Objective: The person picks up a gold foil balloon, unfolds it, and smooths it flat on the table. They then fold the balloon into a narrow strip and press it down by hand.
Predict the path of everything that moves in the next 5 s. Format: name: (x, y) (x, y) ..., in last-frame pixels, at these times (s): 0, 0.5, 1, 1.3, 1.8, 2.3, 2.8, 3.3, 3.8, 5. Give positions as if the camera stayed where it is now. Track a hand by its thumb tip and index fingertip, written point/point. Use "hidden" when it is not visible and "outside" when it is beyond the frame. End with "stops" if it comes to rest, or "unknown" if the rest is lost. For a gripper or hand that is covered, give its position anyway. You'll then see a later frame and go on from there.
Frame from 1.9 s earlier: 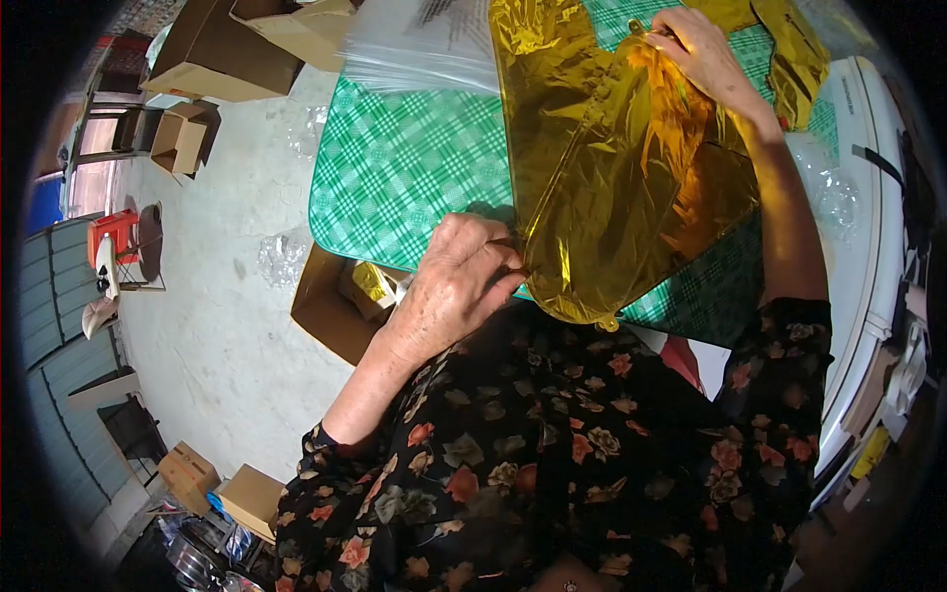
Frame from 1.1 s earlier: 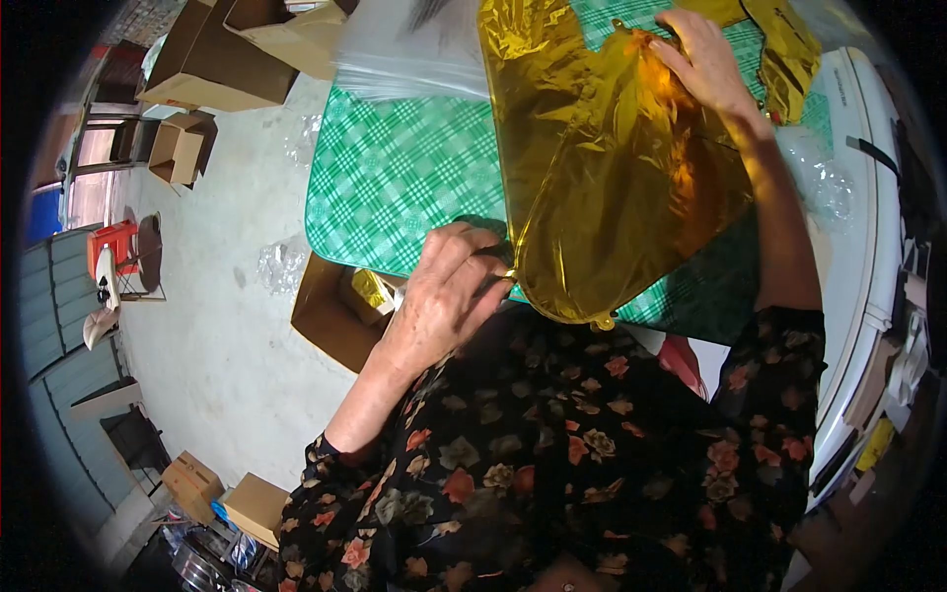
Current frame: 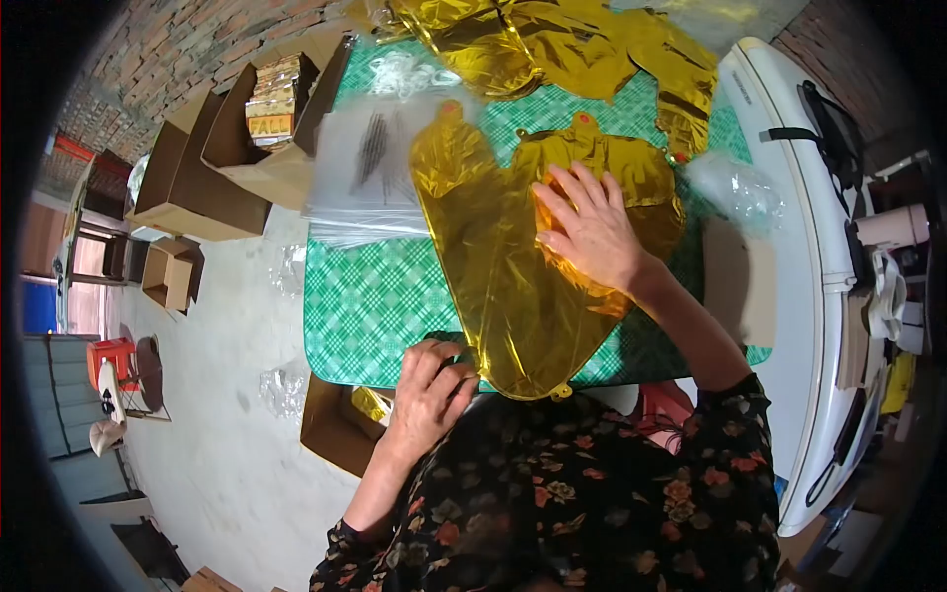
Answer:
left hand: (473, 382)/(468, 371) (472, 382)/(469, 372) (471, 382)/(470, 372) (471, 383)/(470, 372) (473, 382)/(472, 370) (474, 382)/(471, 371) (472, 380)/(469, 369) (564, 255)/(561, 185) (573, 259)/(548, 194) (619, 205)/(605, 146)
right hand: (543, 237)/(542, 186) (532, 282)/(541, 223) (532, 283)/(541, 226) (530, 282)/(541, 225) (530, 282)/(542, 225) (531, 202)/(540, 158) unknown

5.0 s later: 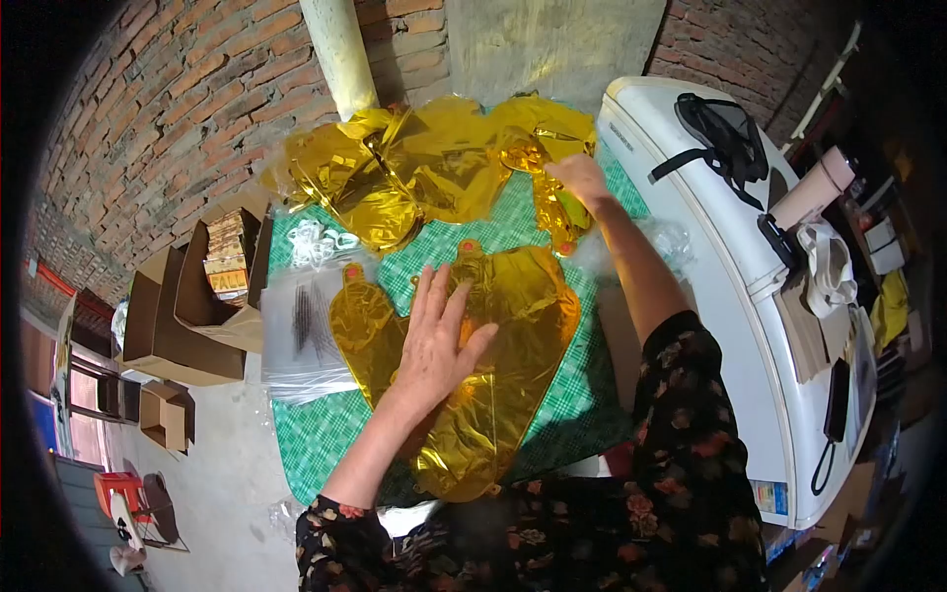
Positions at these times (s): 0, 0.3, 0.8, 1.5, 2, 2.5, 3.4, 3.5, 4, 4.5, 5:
stack of gold foil balloons: (547, 155) (557, 159) (561, 153) (538, 135) (544, 132) (579, 103) (554, 122) stops
left hand: (488, 330)/(464, 283) (526, 261)/(509, 237) (556, 195)/(540, 188) (575, 185)/(529, 139) (532, 179)/(526, 164) (555, 156)/(549, 145) (519, 156)/(506, 154) (519, 158)/(503, 155) (511, 183)/(512, 188) (530, 164)/(542, 166) (530, 173)/(529, 162)
right hand: (540, 168)/(561, 175) (550, 169)/(577, 177) (581, 157)/(588, 172) (537, 134)/(537, 140) (567, 144)/(551, 158) (589, 69)/(589, 79) (541, 216)/(540, 190) (541, 233)/(538, 203) (540, 192)/(545, 188) (538, 185)/(539, 175) (551, 169)/(557, 164)

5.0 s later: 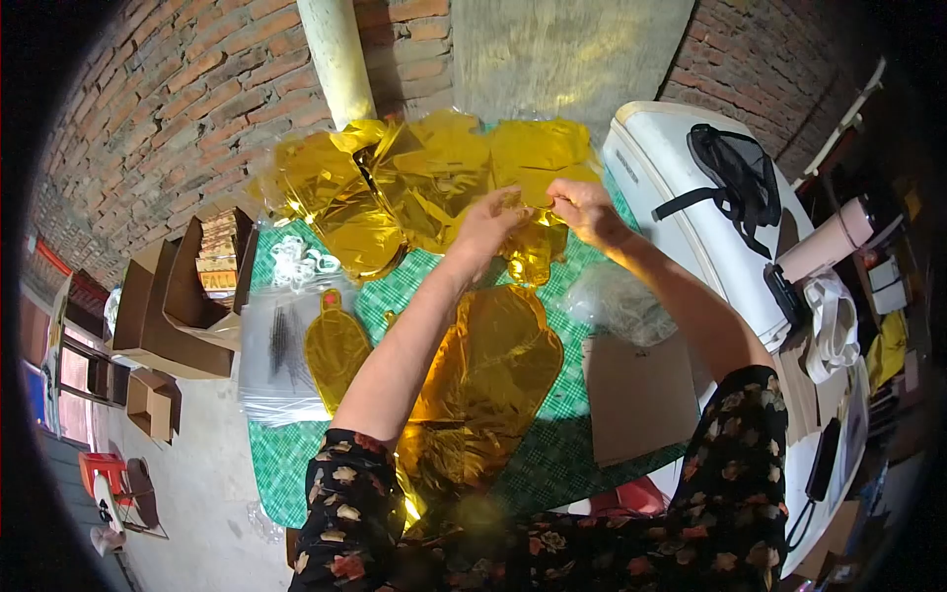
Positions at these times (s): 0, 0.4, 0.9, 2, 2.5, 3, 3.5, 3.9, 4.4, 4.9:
gold foil balloon: (539, 200) (534, 211) (420, 290) (440, 465) (455, 438) (431, 438) (434, 435) (432, 435) (442, 426) (442, 426)
left hand: (521, 208)/(523, 195) (512, 170)/(519, 178) (363, 115)/(381, 203) (370, 524)/(360, 520) (411, 538)/(395, 547) (386, 534)/(385, 544) (383, 529)/(382, 539) (385, 534)/(373, 539) (437, 477)/(415, 427) (439, 474)/(418, 425)
right hand: (545, 205)/(552, 199) (556, 165)/(550, 168) (451, 209)/(422, 167) (463, 328)/(480, 322) (438, 309)/(451, 295) (399, 321)/(417, 308) (397, 319)/(418, 305) (398, 322)/(417, 304) (399, 320)/(417, 302) (421, 311)/(422, 288)

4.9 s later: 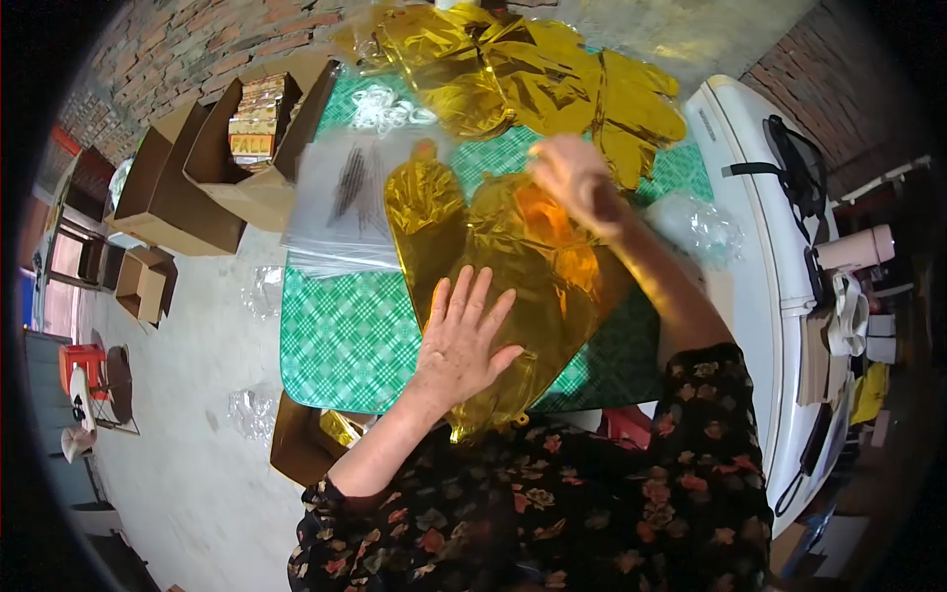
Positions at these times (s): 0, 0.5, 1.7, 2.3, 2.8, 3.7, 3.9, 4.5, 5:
left hand: (520, 349)/(509, 290) (520, 349)/(512, 291) (519, 348)/(507, 290) (518, 348)/(504, 292) (512, 337)/(495, 288) (442, 421)/(429, 392) (443, 421)/(429, 393) (443, 426)/(433, 404) (454, 439)/(455, 425)
right hand: (536, 176)/(534, 157) (587, 191)/(595, 163) (574, 186)/(580, 165) (583, 185)/(573, 166) (581, 189)/(576, 165) stops

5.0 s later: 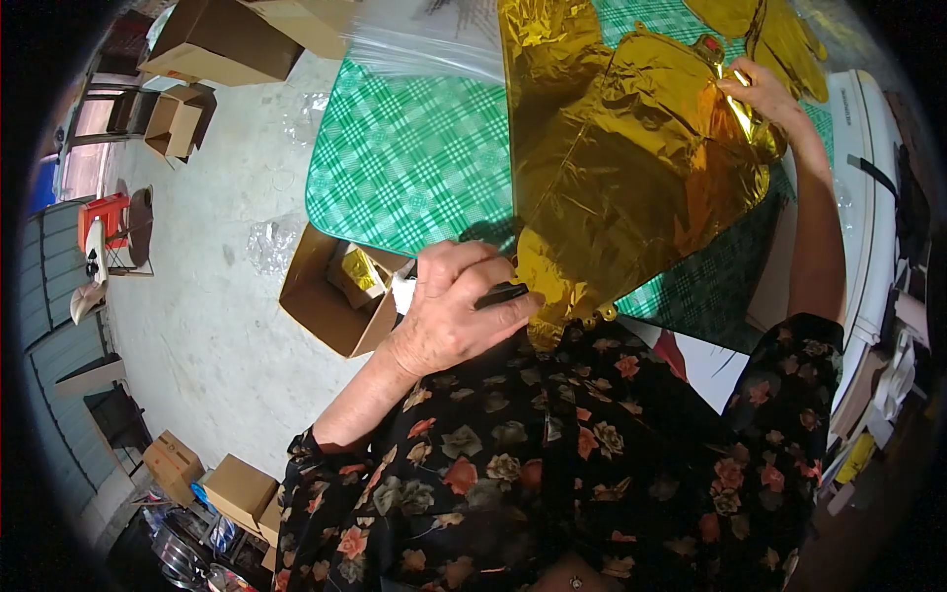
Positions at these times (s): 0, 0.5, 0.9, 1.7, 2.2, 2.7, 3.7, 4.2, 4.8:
gold foil balloon: (633, 175) (637, 164) (646, 166) (644, 172) (641, 168) (637, 172) (634, 181) (633, 179) (661, 173)
left hand: (516, 318)/(526, 301) (560, 281)/(564, 258) (571, 250)/(573, 231) (515, 284)/(504, 253) (508, 271)/(509, 256) (506, 282)/(508, 251) (510, 284)/(514, 254) (509, 262)/(496, 253) (499, 286)/(499, 263)
right hand: (718, 84)/(727, 65) (722, 87)/(730, 66) (721, 118)/(737, 68) (617, 272)/(610, 245) (610, 282)/(607, 244) (606, 299)/(603, 257) (570, 332)/(583, 316) (565, 325)/(574, 293) (607, 315)/(613, 302)

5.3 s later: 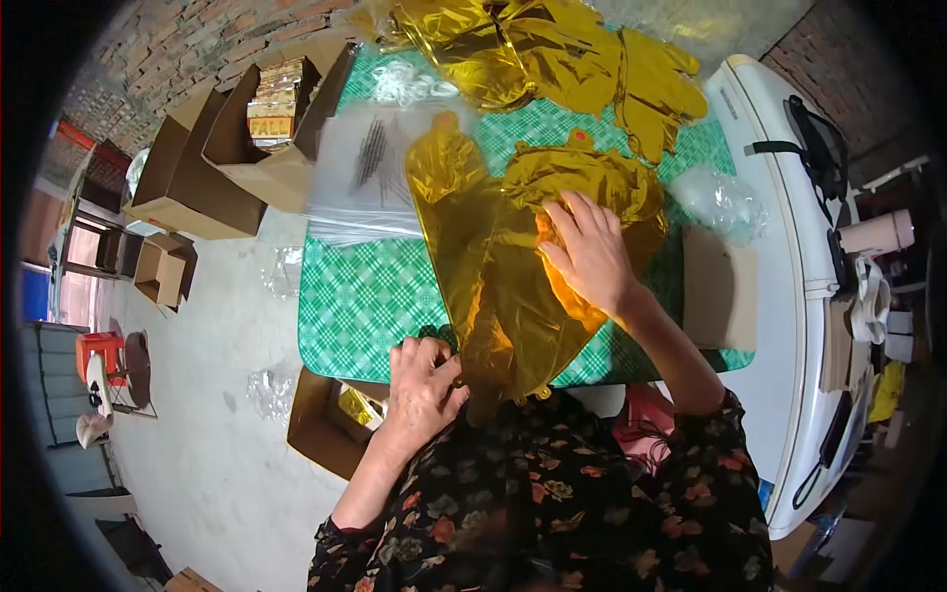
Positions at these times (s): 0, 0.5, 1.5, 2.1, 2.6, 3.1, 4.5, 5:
left hand: (458, 394)/(453, 372) (459, 393)/(462, 366) (547, 285)/(527, 223) (547, 288)/(528, 231) (546, 289)/(538, 231) (548, 291)/(539, 233) unknown
right hand: (546, 246)/(552, 204) (540, 237)/(542, 197) (543, 237)/(542, 196) (518, 226)/(512, 184) (599, 163)/(607, 138) (603, 166)/(611, 152) (588, 169)/(603, 158) (583, 173)/(592, 146)

